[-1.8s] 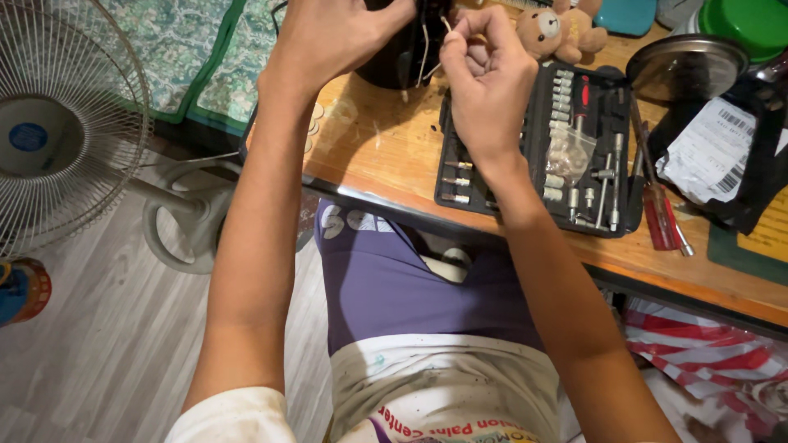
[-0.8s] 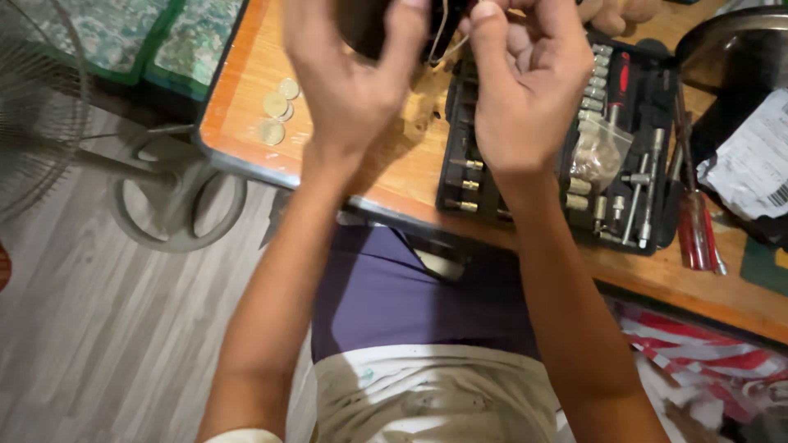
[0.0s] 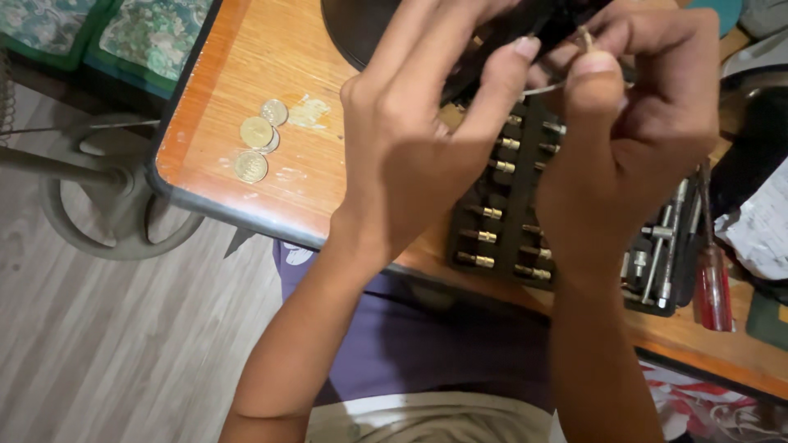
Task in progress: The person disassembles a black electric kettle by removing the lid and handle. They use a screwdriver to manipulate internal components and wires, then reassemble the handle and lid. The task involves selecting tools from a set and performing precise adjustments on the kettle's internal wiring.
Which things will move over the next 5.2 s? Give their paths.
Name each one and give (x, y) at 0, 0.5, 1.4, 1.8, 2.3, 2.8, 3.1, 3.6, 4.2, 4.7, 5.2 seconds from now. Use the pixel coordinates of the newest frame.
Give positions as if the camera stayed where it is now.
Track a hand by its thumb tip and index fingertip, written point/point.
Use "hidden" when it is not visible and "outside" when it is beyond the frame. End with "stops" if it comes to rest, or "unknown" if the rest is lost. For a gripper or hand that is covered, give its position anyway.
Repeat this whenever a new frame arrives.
black electric kettle: (394, 25) (386, 25) outside outside outside outside outside outside outside outside outside
thin white kettle wire: (560, 84) (557, 76) (552, 11) outside outside outside outside outside (617, 16) (592, 12) outside
left hand: (511, 44)/(502, 6) (495, 57)/(495, 3) outside outside outside outside outside outside outside outside outside
right hand: (602, 58)/(601, 66) (611, 34)/(601, 55) outside outside outside outside outside outside (606, 21)/(622, 33) (575, 35)/(608, 37) (570, 43)/(605, 31)

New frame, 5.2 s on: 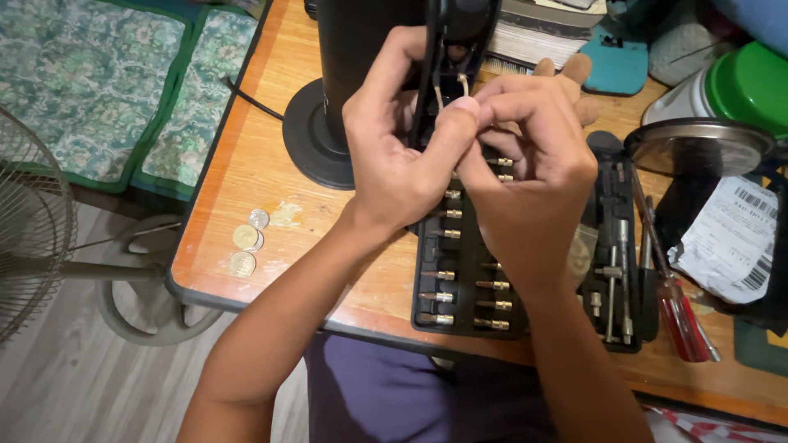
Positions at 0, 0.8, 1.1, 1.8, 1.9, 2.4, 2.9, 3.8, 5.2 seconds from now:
black electric kettle: (372, 49) (354, 52) (352, 56) (350, 48) (349, 47) (355, 46) (354, 54) (338, 72) (331, 75)
thin white kettle wire: (465, 89) (465, 112) (467, 117) (464, 127) (464, 127) (464, 126) (471, 129) (444, 116) (448, 98)
small black plastic handle piece: (468, 17) (466, 20) (464, 22) (452, 30) (452, 31) (450, 24) (455, 30) (428, 28) (440, 28)
left hand: (466, 96)/(455, 64) (442, 112)/(445, 75) (445, 113)/(446, 80) (440, 114)/(446, 78) (440, 114)/(445, 78) (441, 118)/(446, 76) (445, 118)/(447, 83) (384, 106)/(421, 54) (444, 104)/(428, 78)
right hand: (459, 126)/(478, 115) (457, 135)/(471, 135) (459, 140)/(472, 141) (460, 146)/(471, 146) (459, 144)/(473, 146) (462, 144)/(473, 143) (471, 144)/(482, 150) (455, 138)/(452, 144) (451, 129)/(459, 144)

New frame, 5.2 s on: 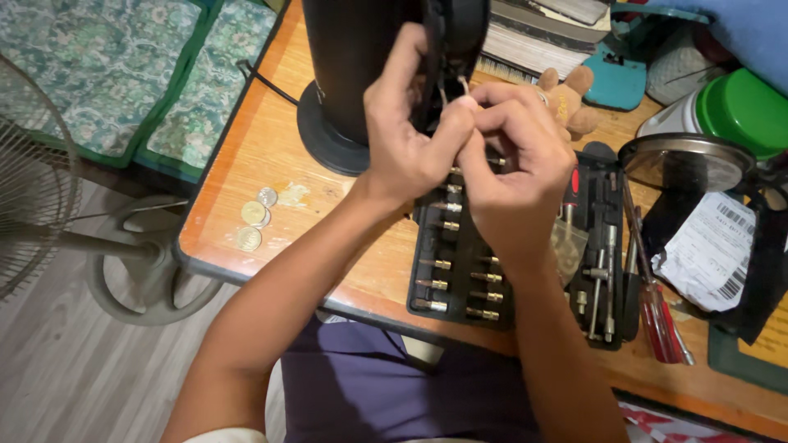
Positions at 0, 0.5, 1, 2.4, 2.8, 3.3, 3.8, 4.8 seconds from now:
black electric kettle: (361, 55) (356, 56) (352, 65) (368, 53) (359, 52) (354, 51) (352, 42) (349, 43)
thin white kettle wire: (465, 89) (468, 115) (465, 116) hidden hidden hidden hidden hidden
small black plastic handle piece: (465, 22) (469, 21) (460, 30) (464, 72) (456, 83) (451, 76) (465, 76) (533, 76)
left hand: (462, 92)/(450, 67) (436, 103)/(452, 72) (427, 94)/(440, 27) (491, 127)/(487, 84) (491, 129)/(481, 69) (486, 125)/(473, 56) (485, 126)/(469, 50) (488, 139)/(489, 102)
right hand: (465, 117)/(472, 133) (483, 111)/(476, 129) (478, 115)/(473, 133) (515, 80)/(535, 58) (516, 92)/(535, 79) (519, 80)/(535, 64) (528, 85)/(546, 75) (594, 73)/(571, 61)

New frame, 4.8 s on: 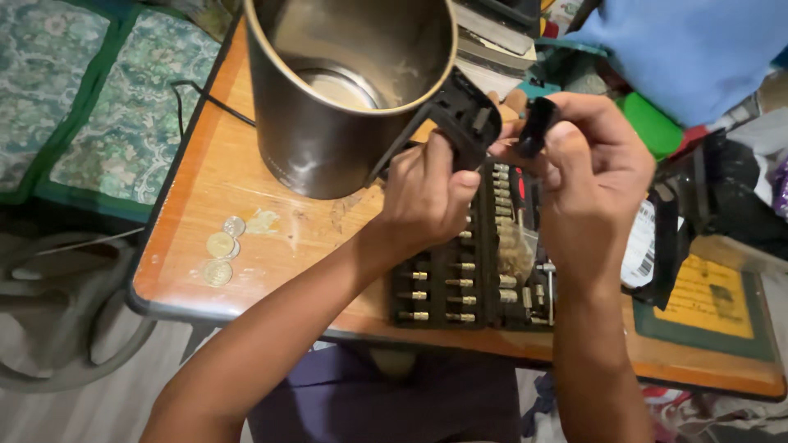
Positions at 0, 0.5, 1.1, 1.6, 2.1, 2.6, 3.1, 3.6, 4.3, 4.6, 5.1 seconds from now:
black electric kettle: (345, 86) (342, 89) (350, 82) (357, 84) (349, 94) (354, 92) (367, 89) (375, 87) (376, 93) (376, 99) (373, 112)
thin white kettle wire: hidden hidden hidden hidden (422, 156) (441, 165) (447, 182) (447, 186) (448, 193) (452, 186) (450, 183)
small black plastic handle piece: (536, 127) (558, 185) (622, 143) (436, 144) (418, 149) stops
left hand: (472, 168)/(467, 137) (473, 181)/(461, 149) (440, 179)/(449, 142) (413, 152)/(435, 143) (388, 114)/(422, 87) (414, 129)/(450, 100) (433, 156)/(449, 112) (437, 178)/(451, 149) (438, 171)/(457, 146) (437, 164)/(456, 124) (436, 154)/(460, 132)
right hand: (562, 120)/(543, 110) (521, 176)/(536, 152) (595, 138)/(586, 122) (443, 146)/(445, 137) (469, 114)/(465, 96) (467, 120)/(467, 69) (470, 140)/(462, 89) (471, 162)/(475, 131) (463, 162)/(469, 113) (484, 137)/(483, 111) (481, 107)/(479, 92)

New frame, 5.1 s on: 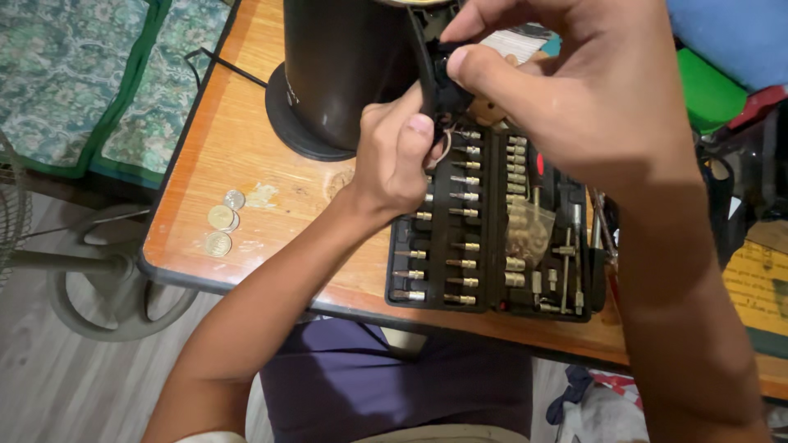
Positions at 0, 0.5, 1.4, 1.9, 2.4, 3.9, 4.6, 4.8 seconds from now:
black electric kettle: (355, 64) (351, 70) (365, 59) (357, 55) (368, 68) (315, 74) stops
thin white kettle wire: (445, 145) (444, 148) (447, 159) (450, 152) (417, 134) (422, 123) (425, 137) (424, 138)
long red-handled screwdriver: hidden hidden (649, 275) (649, 275) (649, 275) (731, 259) (730, 298) (735, 295)
left hand: (422, 110)/(461, 86) (420, 112)/(461, 77) (428, 139)/(459, 115) (425, 130)/(458, 96) (378, 111)/(419, 101) (379, 91)/(441, 65) (388, 96)/(445, 54) (387, 98)/(450, 64)
right hand: (465, 48)/(462, 29) (471, 55)/(488, 15) (454, 98)/(463, 51) (509, 130)/(505, 74) (686, 303)/(687, 291) outside outside outside

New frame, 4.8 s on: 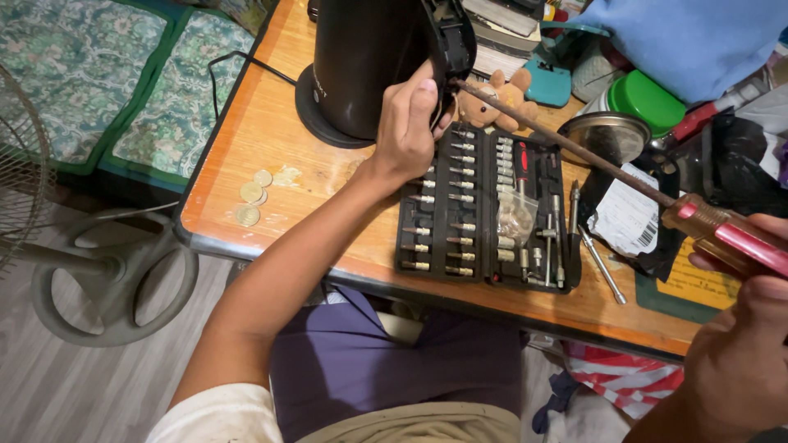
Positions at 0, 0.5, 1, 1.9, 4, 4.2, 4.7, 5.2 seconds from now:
black electric kettle: (372, 62) (373, 64) (377, 64) (385, 61) (374, 66) (372, 66) (362, 72) (346, 78)
thin white kettle wire: (448, 110) (452, 112) (454, 117) (457, 127) hidden hidden (429, 87) (426, 64)
long red-handled screwdriver: (675, 207) (676, 205) (675, 203) (683, 181) (688, 177) (688, 202) (615, 231) (594, 229)
left hand: (425, 75)/(467, 57) (431, 80)/(468, 54) (434, 81)/(470, 63) (442, 96)/(472, 79) (433, 65)/(467, 43) (432, 67)/(464, 42) (413, 53)/(453, 47) (389, 53)/(402, 35)
right hand: (767, 289)/(744, 270) (775, 286)/(746, 266) outside/(743, 263) (781, 262)/(777, 208) (729, 226)/(744, 190) (697, 233)/(720, 209) (628, 256)/(643, 236) (591, 258)/(610, 235)

